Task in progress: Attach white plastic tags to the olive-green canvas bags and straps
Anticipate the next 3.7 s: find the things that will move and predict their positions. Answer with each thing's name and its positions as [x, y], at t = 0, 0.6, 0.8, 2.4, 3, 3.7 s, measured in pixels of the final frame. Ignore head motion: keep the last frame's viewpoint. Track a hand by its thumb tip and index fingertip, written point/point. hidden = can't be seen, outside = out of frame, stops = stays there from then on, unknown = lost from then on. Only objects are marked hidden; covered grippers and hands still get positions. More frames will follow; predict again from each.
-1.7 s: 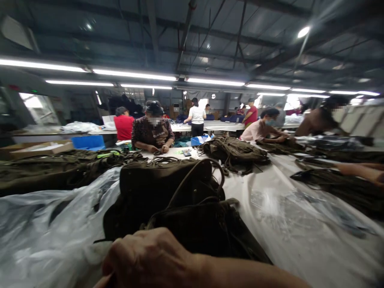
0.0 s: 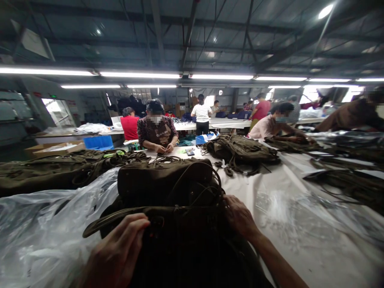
olive-green canvas bag with handles: [180, 250] [206, 259] [172, 232] [176, 262] [168, 247] [172, 246]
left hand: [139, 235]/[146, 225] [186, 236]/[189, 231] [215, 235]/[206, 243] [161, 211]/[163, 213] [160, 234]/[160, 237] [158, 238]/[162, 244]
right hand: [226, 207]/[219, 201] [241, 230]/[234, 231] [237, 238]/[235, 242] [236, 233]/[232, 231] [173, 228]/[183, 227] [191, 224]/[181, 230]

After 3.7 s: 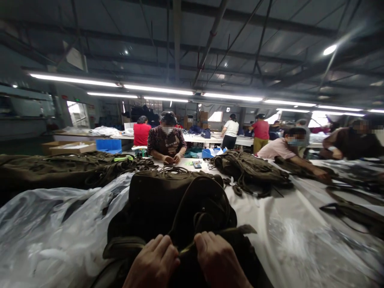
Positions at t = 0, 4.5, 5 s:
olive-green canvas bag with handles: [186, 268] outside outside
white serrated plastic tag: hidden [117, 274] outside
left hand: [172, 256]/[176, 263] [120, 268]/outside [157, 275]/outside
right hand: [207, 245]/[196, 251] [154, 276]/[154, 252] [165, 249]/[166, 259]

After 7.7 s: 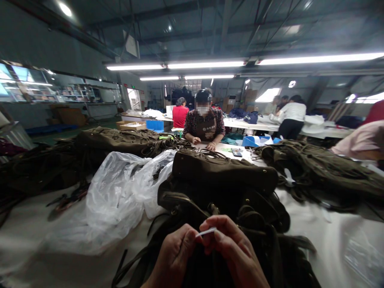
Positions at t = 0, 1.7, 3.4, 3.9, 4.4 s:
olive-green canvas bag with handles: [213, 260] [213, 260] outside outside outside
white serrated plastic tag: [205, 233] [189, 253] outside outside [256, 264]
left hand: [196, 231]/[200, 252] [136, 184]/[140, 173] [258, 267]/[247, 272] unknown
right hand: [216, 231]/[207, 229] [208, 244]/[200, 240] outside outside [262, 272]/[259, 286]

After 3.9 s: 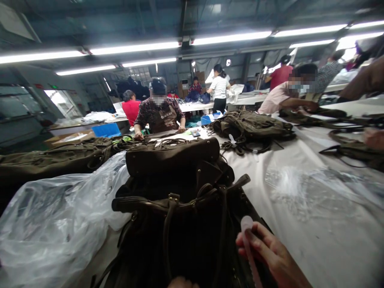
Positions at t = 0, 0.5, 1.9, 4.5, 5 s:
olive-green canvas bag with handles: [188, 254] [190, 245] [197, 215] [186, 255] [160, 267]
white serrated plastic tag: [250, 250] [195, 217] [217, 175] [215, 139] [176, 1]
right hand: [248, 233]/[243, 241] [197, 220]/[200, 231] [248, 186]/[242, 204] [225, 120]/[225, 121] unknown

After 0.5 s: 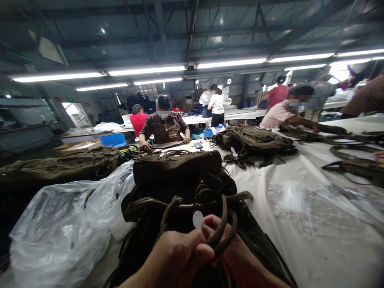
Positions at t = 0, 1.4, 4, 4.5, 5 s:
olive-green canvas bag with handles: [195, 248] [201, 219] [192, 252] [168, 262] [163, 253]
white serrated plastic tag: [199, 224] [219, 183] [217, 152] [194, 78] [169, 82]
left hand: [213, 245]/[217, 266] [216, 177]/[208, 191] [200, 178]/[200, 181] [180, 73]/[185, 92] [144, 44]/[178, 96]
right hand: [201, 226]/[204, 238] [244, 191]/[241, 209] [224, 139]/[224, 140] [203, 45]/[207, 51] [168, 47]/[167, 53]

